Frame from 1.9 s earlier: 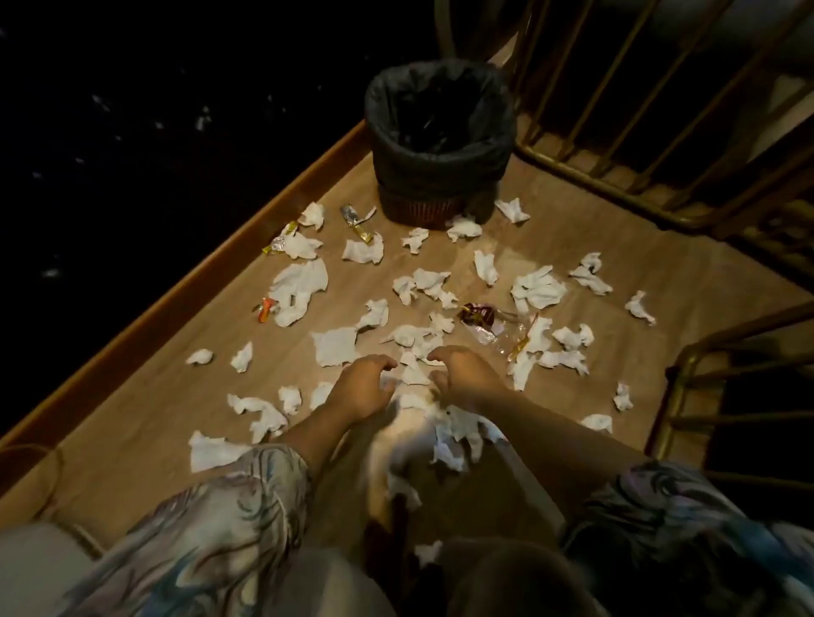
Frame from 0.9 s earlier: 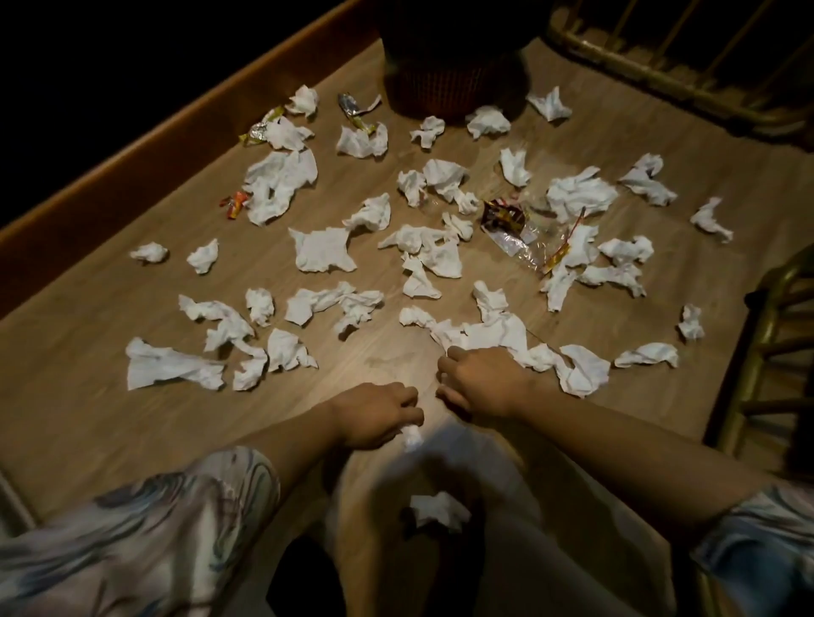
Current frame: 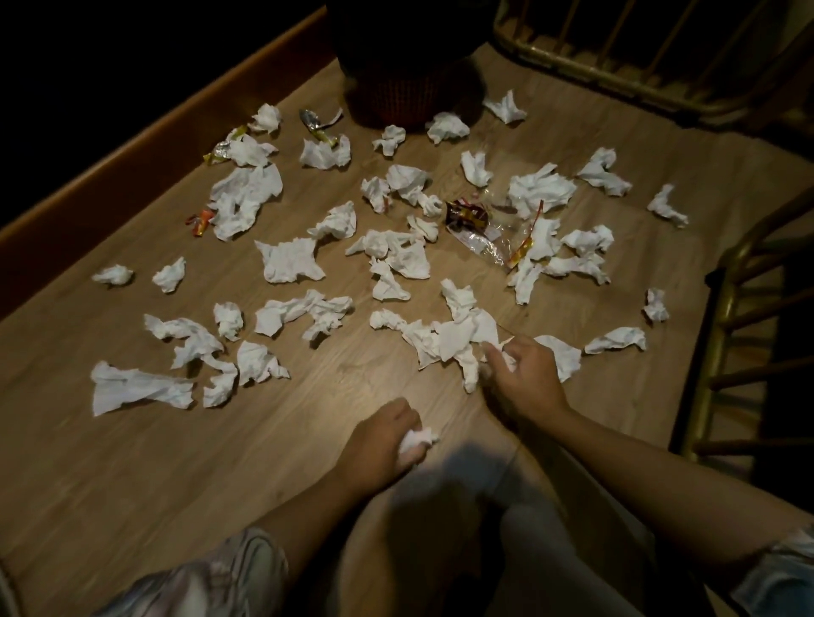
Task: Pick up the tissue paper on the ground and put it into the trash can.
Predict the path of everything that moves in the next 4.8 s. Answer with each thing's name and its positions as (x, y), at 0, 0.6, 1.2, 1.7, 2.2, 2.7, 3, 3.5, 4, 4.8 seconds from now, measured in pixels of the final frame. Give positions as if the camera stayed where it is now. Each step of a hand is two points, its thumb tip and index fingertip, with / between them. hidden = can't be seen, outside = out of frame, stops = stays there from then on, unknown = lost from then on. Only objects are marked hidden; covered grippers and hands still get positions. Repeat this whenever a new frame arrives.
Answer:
bunch of crumpled white tissues: (416, 440) (396, 328) (382, 317) (370, 275) (209, 73) outside outside outside hidden hidden
bunch of crumpled white tissues: (505, 357) (481, 372) (479, 279) (460, 274) (365, 22) outside outside hidden hidden hidden
bunch of crumpled white tissues: hidden hidden hidden (431, 347) (431, 347) (431, 347) (431, 347) (431, 347) (431, 347) (407, 345)
bunch of crumpled white tissues: hidden hidden hidden (467, 335) (467, 335) (467, 335) (467, 335) (467, 335) (467, 335) (457, 319)
left hand: (432, 437)/(423, 427) (384, 337)/(403, 302) (402, 313)/(388, 314) (387, 271)/(378, 279) outside/(204, 32) outside outside outside (433, 171)/(434, 165) (412, 342)/(421, 322)
right hand: (486, 343)/(504, 375) (477, 375)/(478, 372) (466, 275)/(474, 289) (448, 284)/(457, 289) outside outside outside outside (482, 140)/(473, 142) (451, 307)/(452, 304)

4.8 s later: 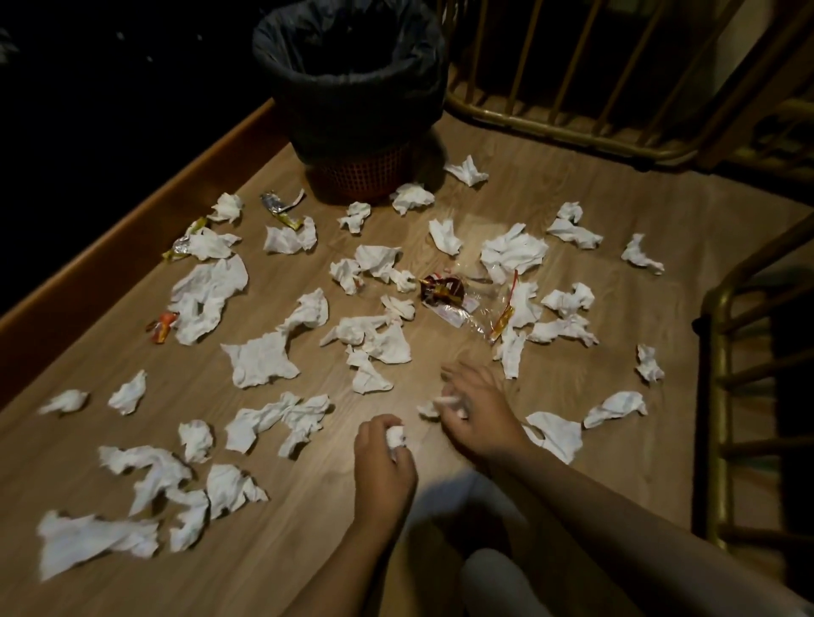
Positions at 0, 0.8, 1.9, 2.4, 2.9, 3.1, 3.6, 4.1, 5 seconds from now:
bunch of crumpled white tissues: (396, 438) (512, 437) (509, 355) (496, 364) (539, 327) (546, 341) (519, 342) (440, 232) (333, 42)
bunch of crumpled white tissues: (445, 406) (613, 412) (680, 407) (626, 381) (641, 363) (644, 367) (636, 338) (486, 234) (356, 31)
left hand: (400, 443)/(406, 421) (527, 444)/(518, 423) (528, 371)/(524, 344) (524, 362)/(511, 361) (561, 332)/(559, 303) (561, 342)/(555, 318) (544, 340)/(542, 330) (466, 184)/(461, 193) outside
right hand: (437, 402)/(437, 397) (660, 360)/(603, 362) (672, 372)/(671, 387) (621, 379)/(632, 363) (638, 353)/(663, 354) (640, 359)/(653, 356) (643, 313)/(646, 307) (493, 209)/(483, 202) outside

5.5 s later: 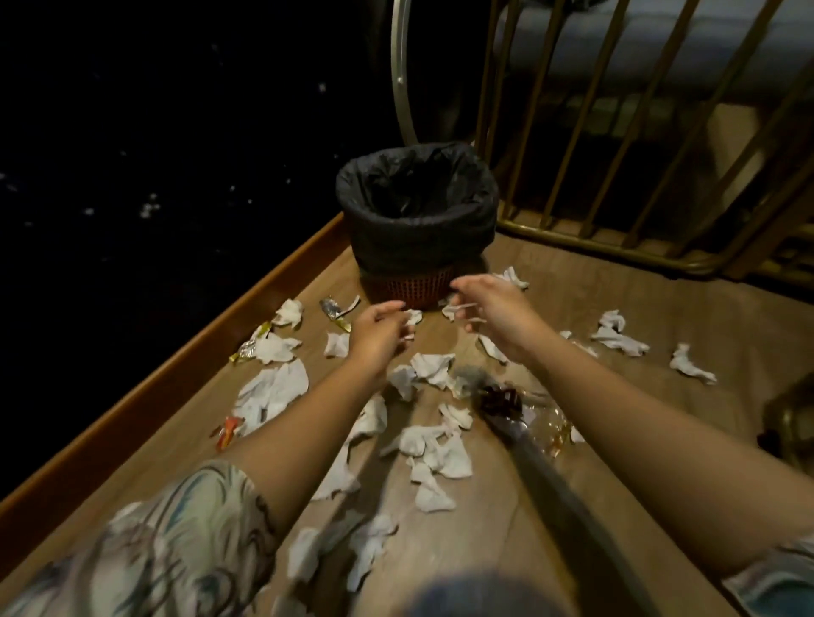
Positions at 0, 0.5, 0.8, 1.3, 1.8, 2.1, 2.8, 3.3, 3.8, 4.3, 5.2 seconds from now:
bunch of crumpled white tissues: (370, 545) (390, 528) (346, 543) (261, 572) outside (254, 590) outside outside outside outside (269, 221)
bunch of crumpled white tissues: (431, 492) (421, 492) (425, 500) (337, 516) (321, 554) (297, 523) (266, 578) (291, 534) (239, 584) (254, 535) (374, 204)
left hand: (403, 315)/(405, 305) (388, 546)/(403, 517) (387, 567)/(408, 550) (276, 539)/(276, 578) outside/(301, 595) (268, 575)/(269, 592) outside outside outside outside (259, 191)/(263, 203)
right hand: (462, 285)/(451, 288) (421, 498)/(413, 465) (425, 517)/(417, 489) (299, 522)/(319, 528) (334, 563)/(324, 555) (300, 537)/(287, 535) (252, 608)/(258, 585) (258, 566)/(262, 567) outside/(225, 602) (214, 555)/(215, 541) (366, 155)/(348, 174)

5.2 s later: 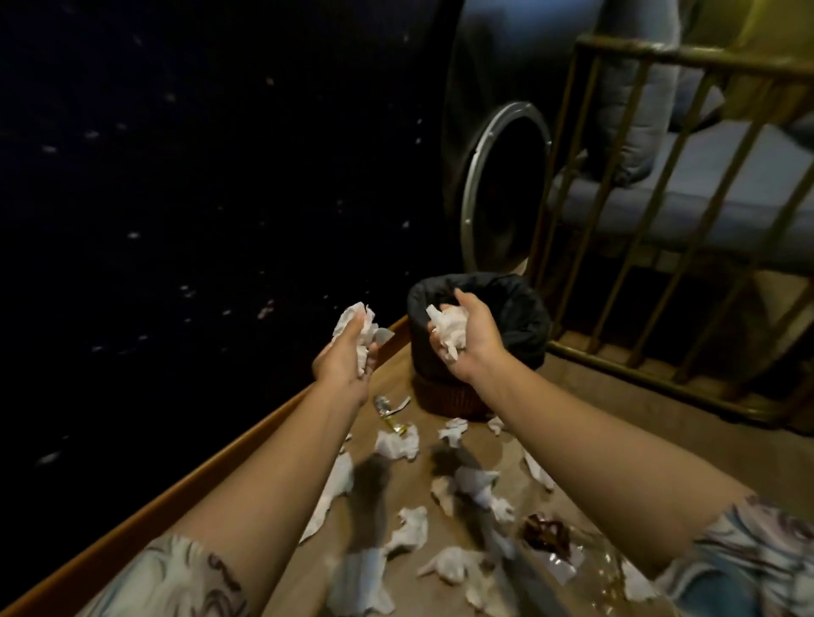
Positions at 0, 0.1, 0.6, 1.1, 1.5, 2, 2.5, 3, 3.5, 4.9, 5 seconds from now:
bunch of crumpled white tissues: (362, 332) (391, 328) (465, 311) (464, 332) (464, 332) (464, 332) (464, 332) (464, 332) (464, 332) hidden hidden
bunch of crumpled white tissues: (449, 328) (480, 331) (501, 307) (482, 333) (482, 333) (482, 333) (482, 333) (482, 333) (482, 333) hidden hidden
bunch of crumpled white tissues: (452, 562) (452, 562) (452, 562) (452, 562) (452, 562) (455, 583) (420, 538) (429, 536) (425, 489) (473, 310) (480, 327)
bunch of crumpled white tissues: (496, 589) (496, 589) (496, 589) (496, 589) (496, 589) (483, 604) (482, 539) (483, 562) (493, 502) (509, 313) (496, 332)
left hand: (368, 316)/(365, 322) (397, 318)/(395, 322) (468, 275)/(461, 297) (446, 343)/(443, 339) (439, 512)/(439, 497) (457, 591)/(454, 569) (427, 527)/(424, 513) (426, 534)/(434, 523) (429, 492)/(433, 474) (465, 294)/(484, 295) (469, 296)/(466, 296)
right hand: (451, 296)/(435, 308) (483, 305)/(471, 311) (529, 275)/(504, 284) (514, 319)/(498, 313) (475, 475)/(474, 484) (484, 610)/(481, 597) (480, 535)/(476, 514) (478, 568)/(478, 539) (495, 507)/(504, 484) (527, 266)/(501, 284) (534, 283)/(528, 290)

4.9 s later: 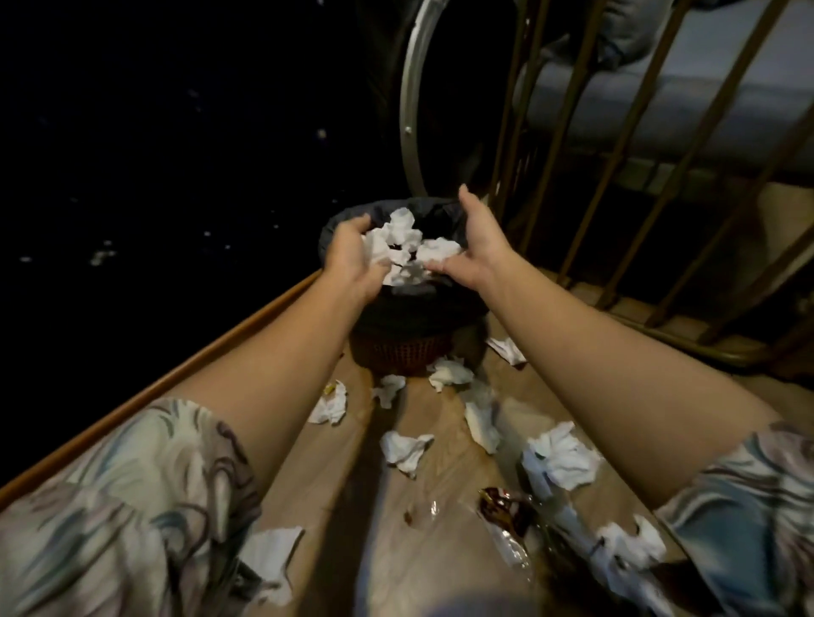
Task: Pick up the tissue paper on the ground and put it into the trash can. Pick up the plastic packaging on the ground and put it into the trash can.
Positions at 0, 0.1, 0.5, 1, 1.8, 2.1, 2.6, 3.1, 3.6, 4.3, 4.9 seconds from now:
clear and brown plastic packaging: (515, 525) (515, 525) (515, 525) (506, 540) (510, 464) (496, 398) (419, 220) (409, 246) (411, 261) stops
bunch of crumpled white tissues: (383, 249) (398, 272) (398, 272) (398, 272) (398, 272) (398, 272) (398, 272) hidden hidden hidden hidden
bunch of crumpled white tissues: (435, 252) (419, 278) (419, 278) (419, 278) (419, 278) (419, 278) (419, 278) hidden hidden hidden hidden
crumpled white tissue: (406, 450) (406, 450) (406, 450) (406, 450) (420, 453) (401, 431) (365, 229) hidden hidden hidden hidden
bunch of crumpled white tissues: hidden hidden hidden hidden hidden hidden hidden hidden hidden (582, 537) (543, 549)
bunch of crumpled white tissues: (643, 595) (643, 595) (643, 595) (643, 595) hidden hidden hidden hidden hidden (633, 561) (668, 608)
left hand: (371, 227)/(395, 229) (379, 230)/(381, 231) (442, 314)/(439, 297) (494, 506)/(501, 490) (426, 468)/(428, 446) (398, 435)/(412, 437) (379, 210)/(383, 215) (403, 254)/(378, 222) (410, 305)/(408, 296) (567, 509)/(578, 502) (546, 560)/(566, 543)
right hand: (454, 185)/(426, 212) (464, 209)/(463, 220) (535, 331)/(528, 332) (491, 563)/(500, 491) (507, 459)/(488, 446) (507, 367)/(496, 373) (434, 200)/(447, 178) (424, 262)/(413, 242) (514, 279)/(508, 279) (636, 565)/(664, 533) (673, 592)/(662, 590)

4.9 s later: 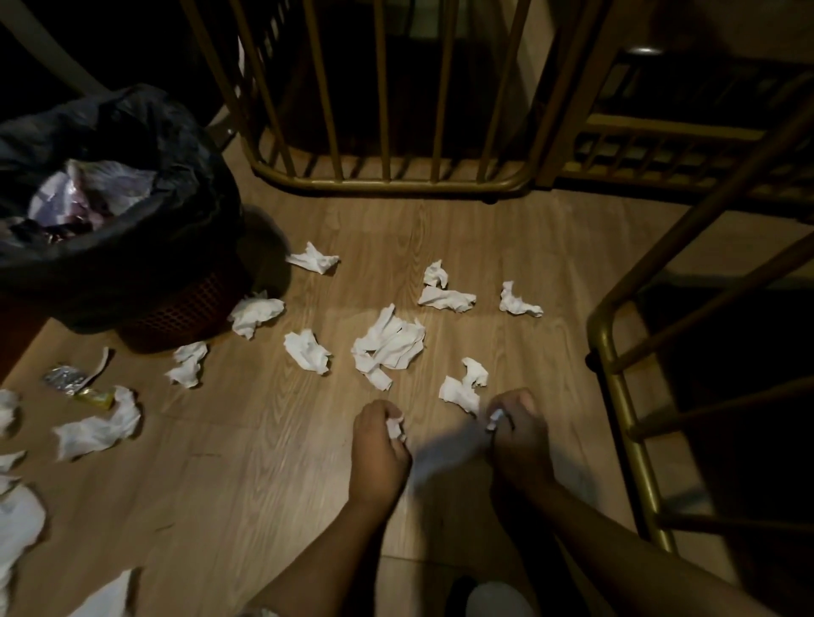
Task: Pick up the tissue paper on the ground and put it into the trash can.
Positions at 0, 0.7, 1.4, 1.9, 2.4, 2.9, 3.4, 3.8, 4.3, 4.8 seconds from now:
bunch of crumpled white tissues: (396, 429) (440, 436) (365, 371) (366, 383) (320, 395) (141, 320) outside (41, 208) stops
bunch of crumpled white tissues: (496, 417) (468, 371) (401, 353) (428, 326) (380, 354) (238, 245) (51, 112) (115, 166) stops
left hand: (394, 441)/(403, 418) (464, 428)/(447, 422) (383, 374)/(348, 343) (373, 393)/(370, 398) (322, 389)/(318, 403) (130, 284)/(126, 300) outside outside outside outside
right hand: (491, 406)/(484, 409) (458, 372)/(466, 380) (392, 367)/(398, 347) (404, 317)/(418, 327) (373, 362)/(377, 357) (209, 244)/(217, 237) outside/(56, 83) (42, 112)/(65, 102) outside outside

